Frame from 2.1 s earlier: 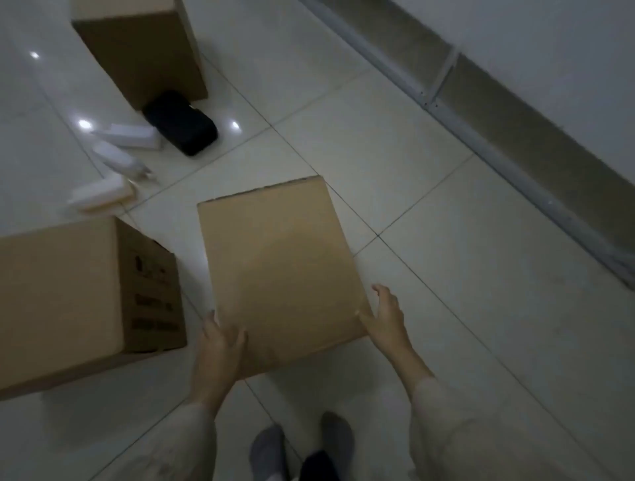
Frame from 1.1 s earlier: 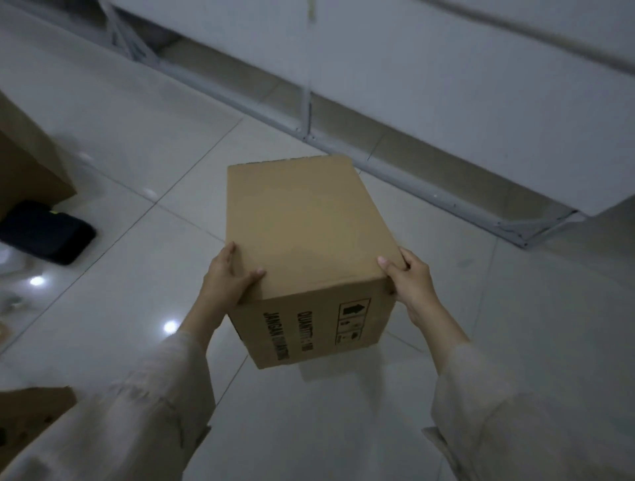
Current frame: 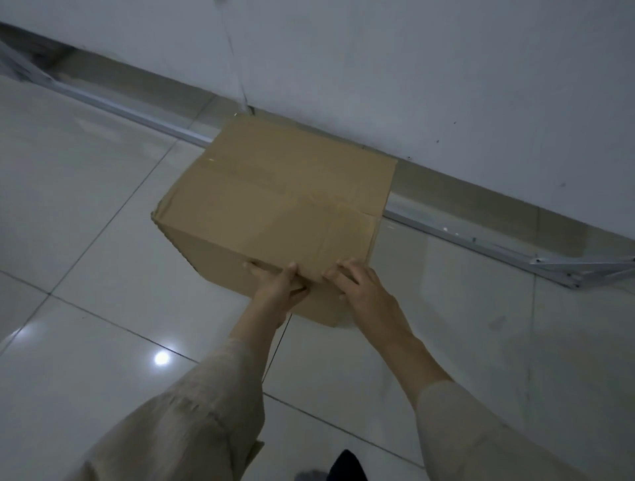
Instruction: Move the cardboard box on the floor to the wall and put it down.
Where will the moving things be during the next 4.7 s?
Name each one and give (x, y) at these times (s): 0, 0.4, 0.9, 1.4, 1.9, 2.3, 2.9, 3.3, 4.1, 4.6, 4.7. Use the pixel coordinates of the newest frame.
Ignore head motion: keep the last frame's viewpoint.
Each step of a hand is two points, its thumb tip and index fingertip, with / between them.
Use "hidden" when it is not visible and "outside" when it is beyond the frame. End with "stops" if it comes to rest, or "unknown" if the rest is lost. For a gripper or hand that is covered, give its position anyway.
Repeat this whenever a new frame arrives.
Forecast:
brown cardboard box: (283, 213) (294, 198) (304, 199) stops
brown cardboard box: outside outside outside outside outside outside outside (44, 165) (138, 181) (194, 177) (201, 180)
left hand: (298, 265)/(273, 256) (263, 248)/(251, 245) outside unknown
right hand: (353, 292)/(330, 266) (321, 280)/(309, 262) outside outside outside outside outside outside outside (45, 207)/(51, 178) (66, 205)/(62, 182)

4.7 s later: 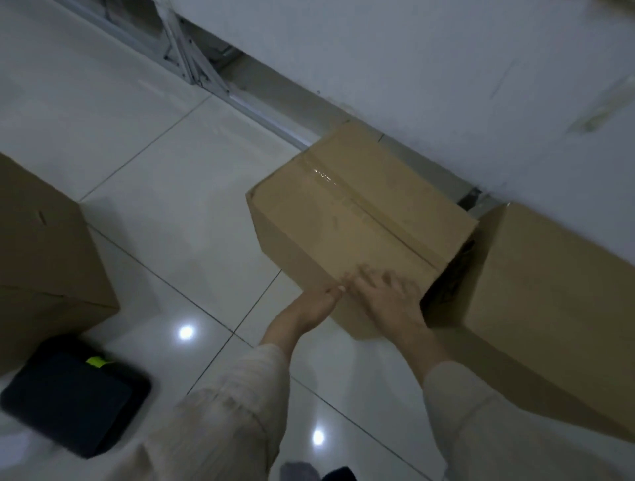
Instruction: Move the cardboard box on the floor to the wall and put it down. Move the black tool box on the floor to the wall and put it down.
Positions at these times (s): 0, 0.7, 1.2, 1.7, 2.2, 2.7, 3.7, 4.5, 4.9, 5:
brown cardboard box: (359, 226) (385, 250) stops
brown cardboard box: (48, 258) (48, 258) outside outside (175, 103) (229, 145) (212, 173) stops
black tool box with green latch: (75, 397) (75, 397) (75, 397) (75, 397) (75, 397) (75, 397) (75, 397) (62, 387) outside outside
left hand: (346, 285)/(352, 284) outside outside outside (82, 127)/(97, 143) (145, 134)/(165, 150) outside (43, 381)/(11, 398) outside outside
right hand: (358, 301)/(348, 270) (52, 245)/(67, 228) outside/(1, 231) outside/(18, 223) (174, 57)/(182, 44) (231, 173)/(230, 163) (13, 386)/(11, 372) (42, 388)/(87, 352) outside/(13, 277) outside/(5, 257)

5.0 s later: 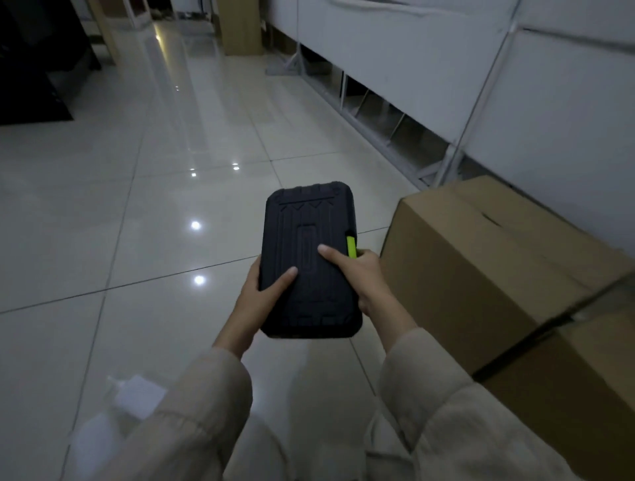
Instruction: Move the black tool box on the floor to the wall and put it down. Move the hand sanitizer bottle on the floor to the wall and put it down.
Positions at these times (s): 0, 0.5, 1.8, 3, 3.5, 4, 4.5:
black tool box with green latch: (310, 260) (336, 230) (388, 218) stops
white pump bottle: (139, 397) hidden hidden (150, 345) (306, 231) (372, 228) (371, 231)
white pump bottle: (94, 441) hidden hidden (75, 385) (218, 266) (331, 227) (353, 217)
left hand: (296, 269)/(279, 251) (333, 228)/(318, 219) (257, 279)/(259, 276) (91, 378)/(68, 405) (219, 263)/(217, 268) (329, 218)/(330, 226) (346, 202)/(346, 213)
right hand: (317, 250)/(333, 256) (348, 219)/(353, 223) (312, 264)/(300, 261) (149, 358)/(167, 330) (300, 250)/(320, 234) (360, 242)/(385, 235) (354, 262)/(377, 255)

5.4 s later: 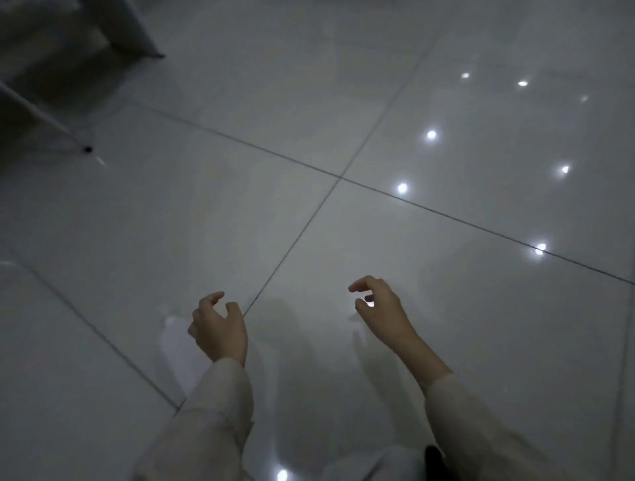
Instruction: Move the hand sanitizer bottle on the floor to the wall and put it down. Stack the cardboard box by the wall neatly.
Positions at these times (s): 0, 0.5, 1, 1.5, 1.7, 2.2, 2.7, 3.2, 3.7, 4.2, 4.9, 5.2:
pump bottle with orange bottom: (183, 352) (198, 343) (393, 188) hidden hidden outside outside outside stops
left hand: (227, 308)/(219, 298) (218, 339)/(186, 346) (411, 219)/(371, 167) outside outside outside outside unknown
right hand: (360, 302)/(348, 291) (252, 338)/(252, 326) (396, 180)/(431, 150) unknown

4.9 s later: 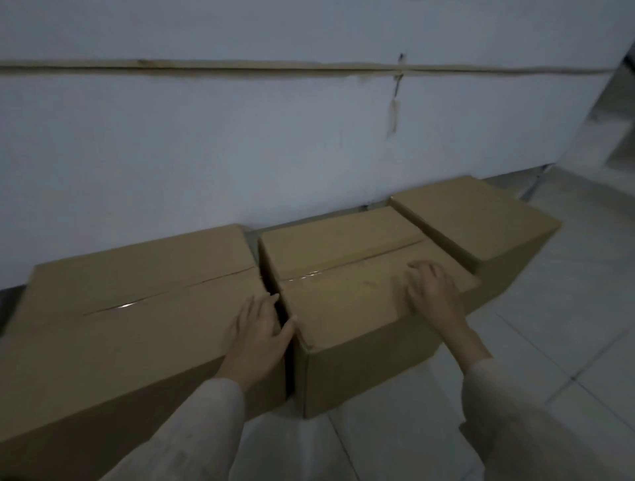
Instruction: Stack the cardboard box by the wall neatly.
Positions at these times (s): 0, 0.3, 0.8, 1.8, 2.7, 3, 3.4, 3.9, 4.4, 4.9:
brown cardboard box: (478, 230) (478, 230) (478, 230) (478, 230) (478, 230) (478, 230) (478, 230) (478, 230) (457, 245) (474, 248)
brown cardboard box: (362, 298) (358, 297) (361, 291) (202, 161) (122, 239) (137, 235) (275, 279) stops
left hand: (294, 310)/(275, 289) (319, 298)/(284, 281) (329, 283)/(294, 261) outside outside outside (140, 300)/(148, 246) (405, 274)/(423, 265) (424, 256)/(424, 253) (428, 241)/(414, 239)
right hand: (408, 284)/(413, 270) (423, 271)/(437, 262) (436, 261)/(445, 255) (369, 1)/(369, 19) (193, 212)/(273, 115) (221, 268)/(277, 208) (309, 293)/(320, 271) (482, 284)/(482, 272) (457, 265)/(474, 238) (424, 279)/(425, 271)

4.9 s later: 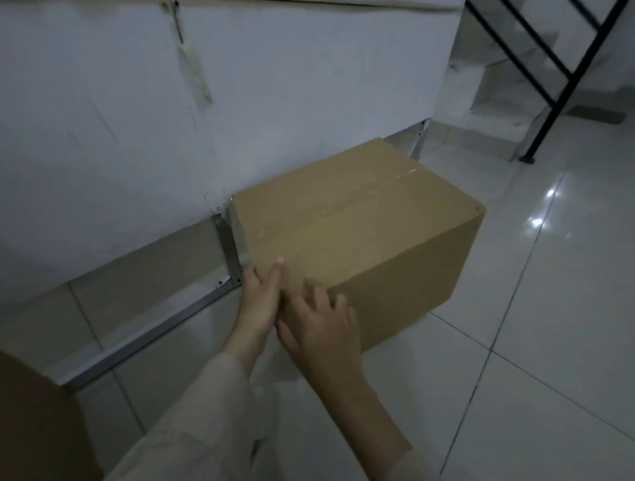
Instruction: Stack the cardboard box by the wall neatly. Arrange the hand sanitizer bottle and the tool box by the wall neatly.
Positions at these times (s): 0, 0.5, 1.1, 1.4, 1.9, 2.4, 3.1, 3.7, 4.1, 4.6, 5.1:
brown cardboard box: (357, 243) (381, 277) (353, 293) (362, 216) hidden hidden hidden outside outside stops
left hand: (283, 259)/(271, 255) (293, 267)/(292, 248) (274, 283)/(240, 251) (216, 164)/(113, 132) unknown
right hand: (285, 322)/(291, 302) (449, 260)/(465, 239) (465, 278)/(484, 257) (578, 190)/(594, 164) unknown

